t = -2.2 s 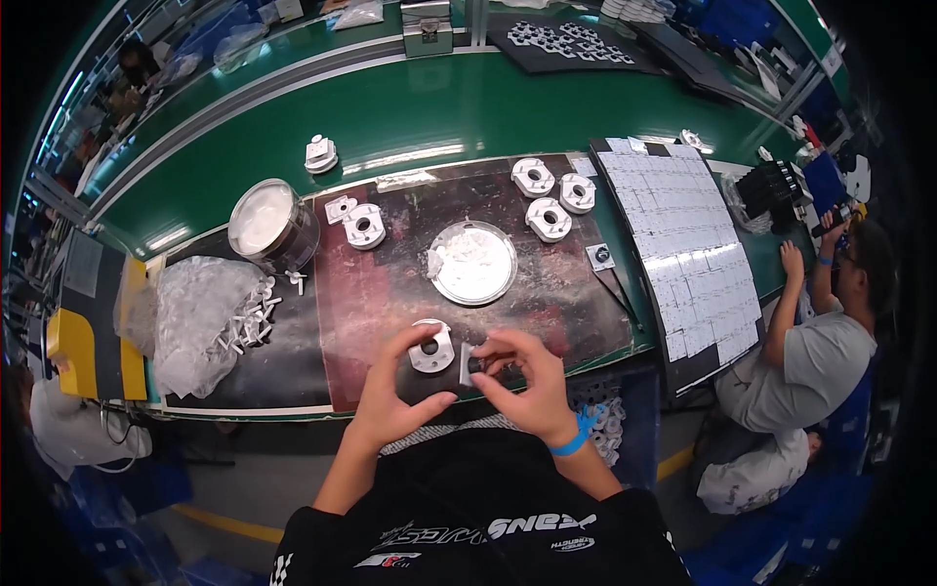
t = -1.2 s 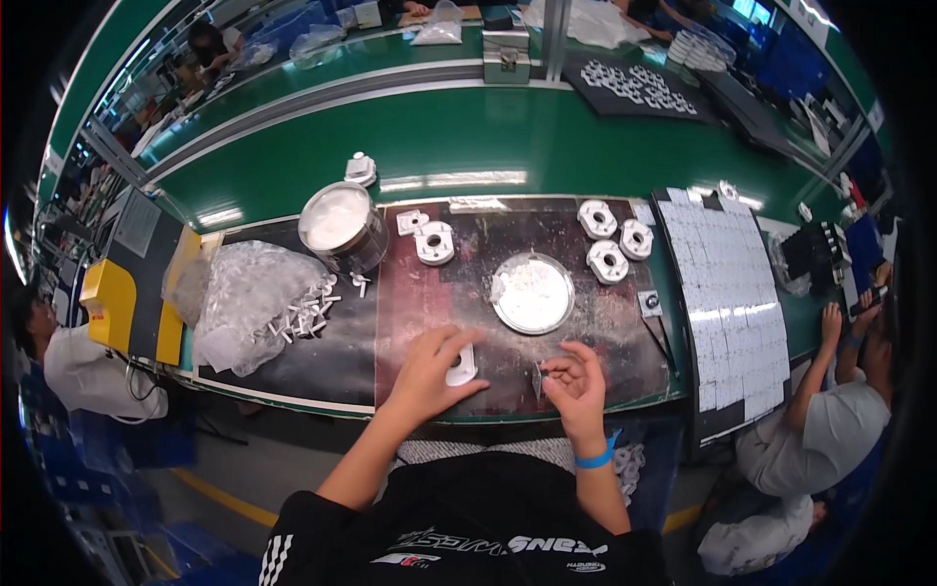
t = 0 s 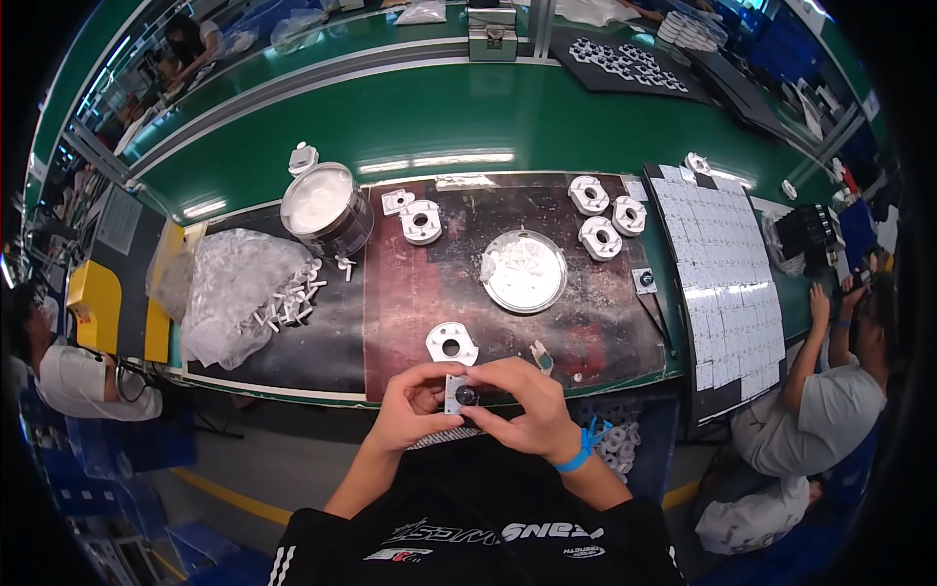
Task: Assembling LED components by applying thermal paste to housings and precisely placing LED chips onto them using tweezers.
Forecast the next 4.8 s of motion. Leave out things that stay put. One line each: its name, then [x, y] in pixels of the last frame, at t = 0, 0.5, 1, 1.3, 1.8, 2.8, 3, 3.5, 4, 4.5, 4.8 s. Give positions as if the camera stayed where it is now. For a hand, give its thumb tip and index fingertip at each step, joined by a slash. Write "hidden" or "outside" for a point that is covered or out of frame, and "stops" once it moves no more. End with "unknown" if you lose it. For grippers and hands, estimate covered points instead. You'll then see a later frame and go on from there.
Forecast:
white round housing: [452, 346] [452, 346] [458, 351] [456, 351] [452, 353] [470, 348] stops
square LED board with lens: [461, 394] [460, 398] [457, 345] [456, 348] [453, 352] [477, 344] stops
white flat-headed plastic pin: [348, 271] [348, 271] [348, 271] [348, 271] [348, 271] [348, 271] [355, 267] [486, 355] [534, 308] [504, 279] [504, 287]
left hand: [454, 425]/[458, 367] [448, 406]/[464, 381] [454, 366]/[446, 346] [460, 375]/[447, 331] [465, 375]/[447, 320] [358, 284]/[344, 272] [361, 278]/[353, 275] [471, 370]/[467, 357] [480, 377]/[456, 334] [484, 374]/[463, 326] [486, 374]/[463, 325]
right hand: [470, 411]/[472, 373] [474, 424]/[457, 419] [477, 376]/[482, 331] [476, 369]/[480, 324] [465, 371]/[460, 352] [493, 369]/[483, 342] [496, 369]/[487, 344] [471, 367]/[468, 347] [527, 315]/[535, 304] [509, 269]/[512, 265] [509, 269]/[513, 266]

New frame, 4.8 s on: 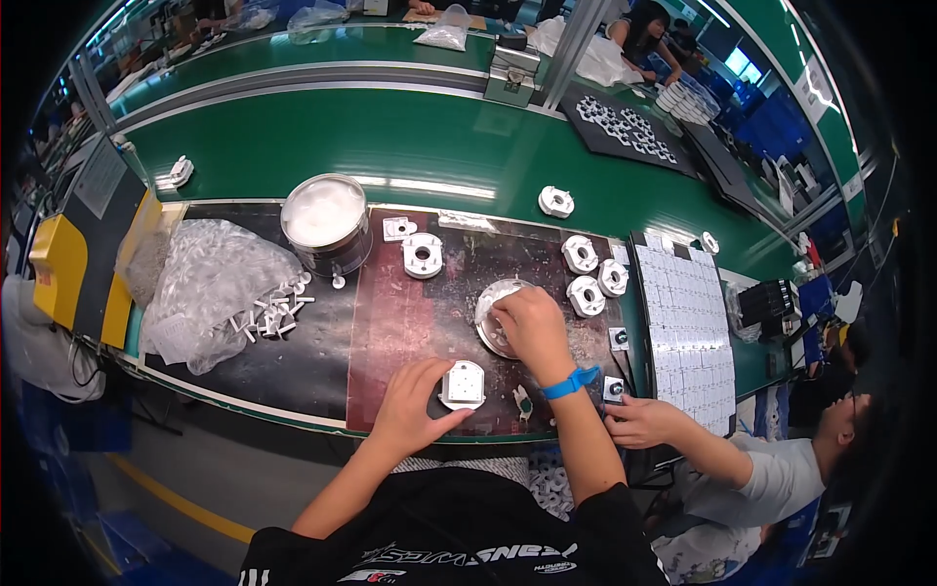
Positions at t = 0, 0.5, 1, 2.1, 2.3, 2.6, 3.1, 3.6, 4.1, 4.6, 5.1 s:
white round housing: [463, 385] [463, 388] [457, 406] [457, 411] [456, 411] [457, 416] [452, 408] [538, 193] [567, 188] stops
square LED board with lens: [464, 384] [466, 387] [460, 398] [462, 399] [461, 399] [462, 404] [455, 401] [539, 188] [567, 182] stops
white flat-headed plastic pin: [498, 332] [499, 348] [471, 360] [466, 364] [468, 363] [468, 373] [453, 380] [540, 171] [571, 170] stops
white round housing: [555, 201] [555, 201] [555, 201] [555, 201] [555, 201] [555, 201] [555, 201] [555, 201] [555, 201] [484, 172] [486, 387]
left hand: [466, 411]/[450, 362] [464, 417]/[453, 359] [465, 433]/[454, 375] [462, 437]/[457, 390] [462, 437]/[456, 391] [461, 440]/[457, 395] [458, 437]/[447, 389] [524, 223]/[505, 167] [472, 195]/[474, 147] [404, 194]/[409, 153] [445, 414]/[450, 362]
right hand: [498, 313]/[502, 311] [502, 350]/[500, 326] [479, 359]/[480, 347] [472, 363]/[477, 351] [472, 367]/[477, 352] [481, 376]/[478, 359] [498, 377]/[490, 361] [522, 402]/[521, 396] [514, 409]/[516, 393] [508, 411]/[510, 392] [604, 269]/[610, 249]

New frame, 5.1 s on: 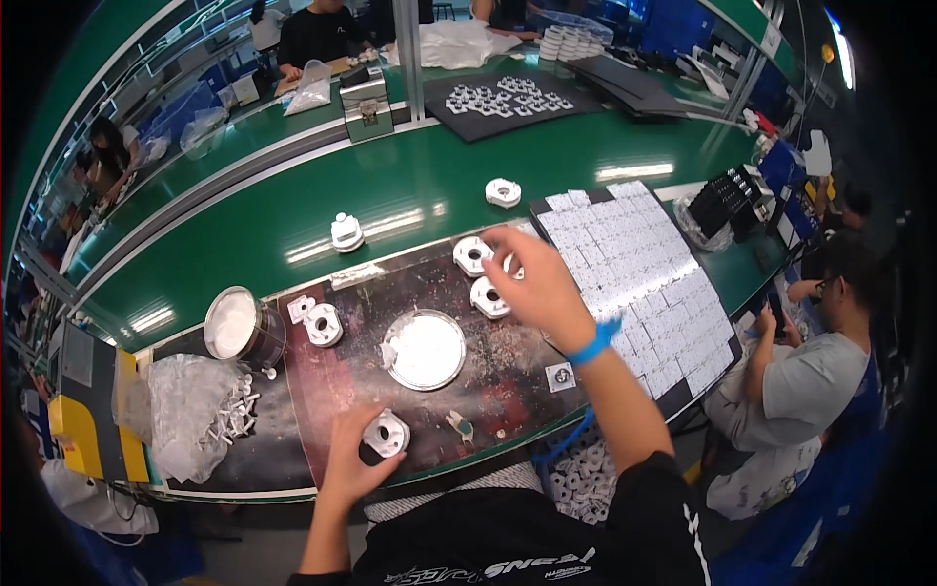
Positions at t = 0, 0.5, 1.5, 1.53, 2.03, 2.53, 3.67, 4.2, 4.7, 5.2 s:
white round housing: [387, 434] [391, 435] [400, 430] [400, 430] [406, 437] [399, 433] [404, 433] stops
white round housing: [502, 192] [487, 195] [413, 271] stops
square LED board with lens: [559, 377] [559, 377] [559, 377] [559, 377] [558, 378] [440, 449] [401, 433] stops
left hand: [402, 456]/[382, 410] [413, 455]/[387, 409] [411, 460]/[395, 404] [409, 459]/[402, 403] [432, 458]/[403, 409] [409, 456]/[402, 438] [424, 453]/[373, 407] [425, 449]/[391, 404] [428, 448]/[398, 405] [428, 449]/[398, 408]
right hand: [488, 268]/[489, 243] [485, 215]/[490, 179] [562, 408]/[561, 383] [564, 409]/[560, 384] [560, 389]/[550, 356] [442, 458]/[435, 420] [427, 441]/[408, 425] [422, 443]/[404, 434] stops

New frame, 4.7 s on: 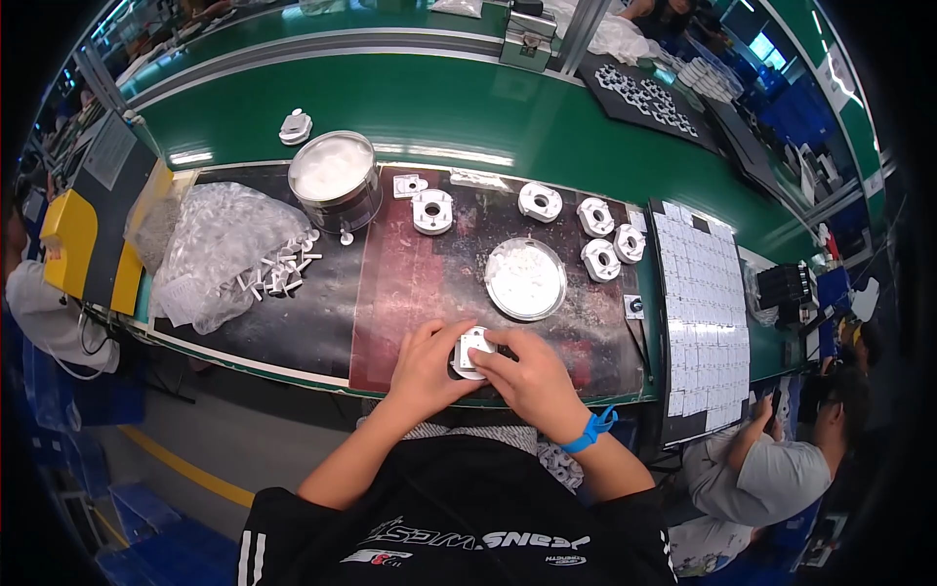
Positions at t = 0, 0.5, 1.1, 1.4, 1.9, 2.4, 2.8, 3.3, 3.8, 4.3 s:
white round housing: [473, 353] [475, 355] [482, 351] [484, 352] [481, 352] [483, 346] [483, 346] [482, 350] [481, 351] [497, 375]
square LED board with lens: [476, 350] [477, 352] [486, 349] [488, 349] [484, 348] [483, 348] [483, 348] [484, 348] [483, 349] [501, 365]
white flat-headed plastic pin: hidden hidden hidden hidden hidden [454, 380] [472, 360] [492, 321] [510, 285] [512, 323]
left hand: [478, 377]/[471, 323] [479, 379]/[470, 326] [487, 377]/[474, 320] [426, 349]/[413, 309] [304, 280]/[294, 267] [451, 393]/[452, 368] [470, 383]/[461, 352] [479, 379]/[461, 323] [484, 384]/[469, 323] [502, 409]/[488, 341]
right hand: [486, 374]/[475, 355] [491, 375]/[477, 357] [495, 371]/[490, 355] [498, 369]/[491, 355] [494, 369]/[488, 354] [482, 393]/[471, 377] [494, 363]/[489, 352] [511, 271]/[513, 266] [516, 292]/[514, 267] [515, 323]/[515, 305]

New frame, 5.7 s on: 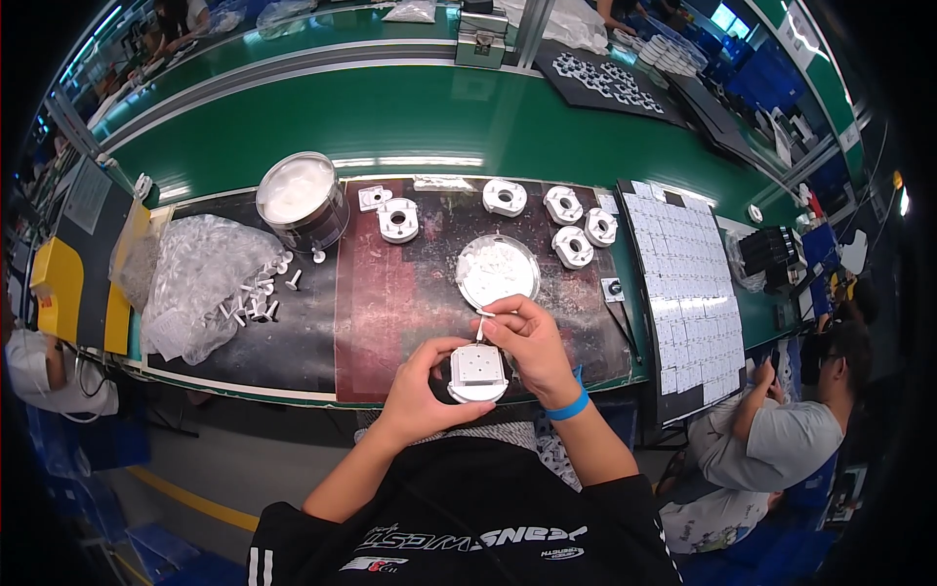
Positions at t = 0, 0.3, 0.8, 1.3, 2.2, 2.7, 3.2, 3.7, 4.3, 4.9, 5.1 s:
white round housing: [477, 375] [476, 375] [478, 380] [478, 380] [441, 148] [387, 142] stops
white round housing: [504, 196] [504, 196] [504, 196] [504, 196] [504, 196] [497, 195] [488, 281] [460, 358] [464, 356] [476, 350] [476, 350]
square LED board with lens: [479, 365] [477, 365] [479, 370] [482, 375] [443, 143] [387, 136] stops
white flat-headed plastic pin: [482, 324] [480, 324] [484, 328] [480, 351] [443, 133] [387, 124] stops
square LED board with lens: [613, 289] [613, 289] [613, 289] [613, 289] [613, 289] [613, 289] [613, 289] [608, 287] [610, 274] [473, 374] [453, 360]
left hand: [488, 408]/[465, 346] [489, 408]/[465, 346] [488, 412]/[467, 350] [487, 414]/[467, 348] [457, 167]/[442, 128] [473, 213]/[511, 186] [458, 276]/[477, 248] [441, 351]/[452, 319] [468, 387]/[468, 332] [475, 403]/[462, 352] [443, 381]/[443, 345]
right hand: [484, 327]/[483, 310] [485, 327]/[483, 311] [486, 337]/[485, 321] [502, 352]/[484, 346] [520, 367]/[520, 355] [516, 367]/[514, 355] [531, 367]/[530, 355] [600, 294]/[618, 272] [606, 284]/[618, 257] [475, 398]/[487, 339] [497, 368]/[501, 331]

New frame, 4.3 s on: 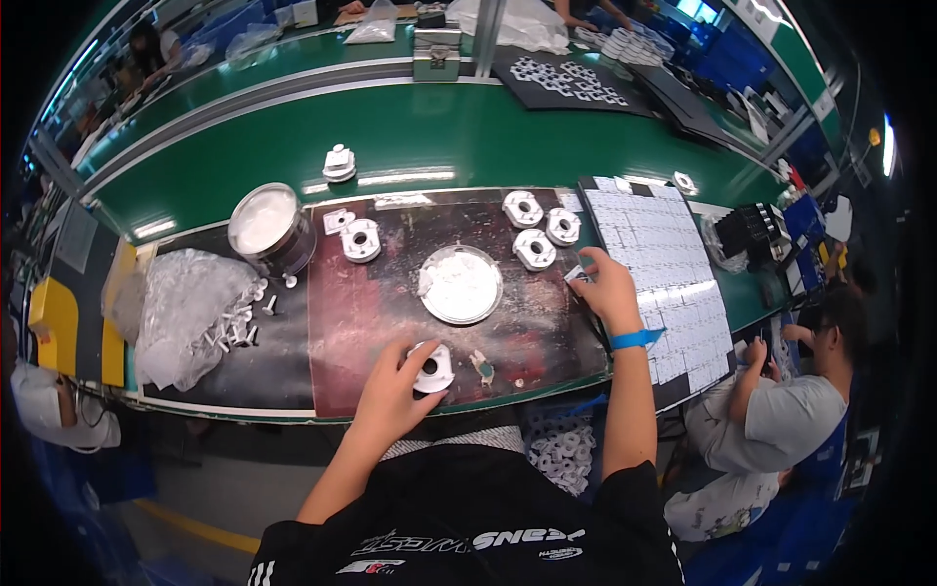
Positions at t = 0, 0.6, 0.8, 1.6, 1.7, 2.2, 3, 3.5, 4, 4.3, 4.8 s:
square LED board with lens: [577, 272] [438, 382] [419, 371] [435, 363] stops
left hand: [440, 396]/[434, 343] [443, 411]/[427, 362] [409, 391]/[409, 357] [431, 392]/[429, 343] [435, 393]/[426, 334] [438, 394]/[427, 336] [440, 393]/[428, 335] [439, 390]/[430, 337] [376, 354]/[360, 325] [275, 321]/[260, 308] [379, 382]/[371, 356]
right hand: [573, 283]/[583, 255] [441, 405]/[448, 347] [462, 375]/[463, 339] [461, 376]/[459, 357] [454, 376]/[450, 357] [451, 383]/[436, 369] [457, 383]/[440, 367] [454, 387]/[433, 366] [463, 402]/[457, 370] [481, 381]/[480, 360] [457, 388]/[454, 369]

